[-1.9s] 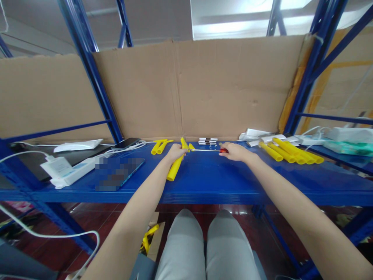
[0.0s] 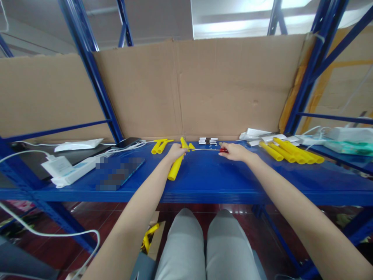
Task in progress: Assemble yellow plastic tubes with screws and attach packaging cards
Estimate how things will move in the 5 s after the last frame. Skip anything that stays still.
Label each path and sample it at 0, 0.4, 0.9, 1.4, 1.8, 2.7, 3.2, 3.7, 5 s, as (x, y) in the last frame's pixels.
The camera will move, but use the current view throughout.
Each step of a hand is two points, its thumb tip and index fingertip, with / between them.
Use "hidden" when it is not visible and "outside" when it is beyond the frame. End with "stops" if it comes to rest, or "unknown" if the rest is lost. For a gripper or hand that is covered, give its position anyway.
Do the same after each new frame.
right hand: (220, 153)/(221, 151) (221, 151)/(222, 150) (221, 151)/(221, 149) (221, 153)/(222, 152) (220, 154)/(222, 155) (221, 152)/(223, 152) (226, 153)/(225, 151) (222, 159)/(221, 157) (194, 149)/(192, 150)

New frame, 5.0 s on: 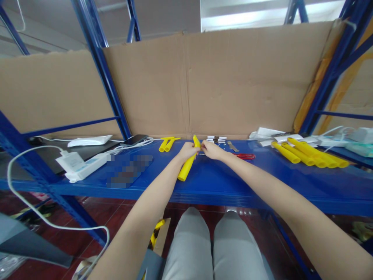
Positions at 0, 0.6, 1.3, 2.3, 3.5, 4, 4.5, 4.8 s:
yellow plastic tube with flared head: (189, 162) (189, 161) (200, 155) (215, 152) (193, 150) (192, 144) (194, 144) (195, 143)
red-handled screwdriver: (232, 156) (232, 156) (232, 156) (232, 156) (225, 155) (228, 147) stops
left hand: (198, 151)/(198, 152) (197, 150)/(196, 150) (209, 144)/(210, 143) (218, 143)/(221, 141) (203, 145)/(208, 136) (194, 146)/(194, 140) (195, 147)/(195, 142) (197, 146)/(197, 141)
right hand: (202, 147)/(200, 148) (229, 142)/(226, 141) (227, 144)/(225, 146) (223, 146)/(221, 147) (228, 157)/(227, 156) (232, 150)/(233, 152) (229, 148)/(230, 150) (229, 148)/(230, 150)

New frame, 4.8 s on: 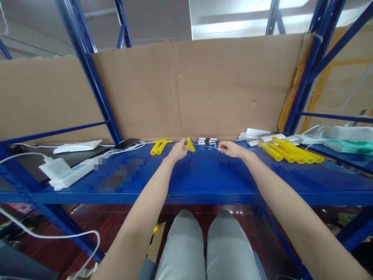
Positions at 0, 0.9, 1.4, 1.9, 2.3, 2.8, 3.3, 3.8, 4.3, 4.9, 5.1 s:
right hand: (219, 149)/(220, 151) (219, 150)/(220, 151) (214, 149)/(217, 151) (214, 149)/(217, 152) (214, 147)/(215, 151) (215, 152)/(214, 151) (211, 150)/(213, 153) (211, 149)/(214, 153) stops

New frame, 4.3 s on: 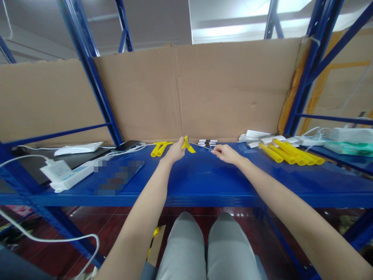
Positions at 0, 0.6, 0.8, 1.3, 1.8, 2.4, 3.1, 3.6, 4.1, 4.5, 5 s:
red-handled screwdriver: (210, 149) (210, 149) (210, 148) (210, 152) (209, 153) (208, 159) (215, 149) (214, 152) stops
right hand: (212, 151)/(216, 155) (212, 150)/(215, 153) (213, 149)/(215, 152) (215, 159)/(214, 154) (212, 155)/(212, 152) (215, 161)/(213, 160) (222, 153)/(222, 153) stops

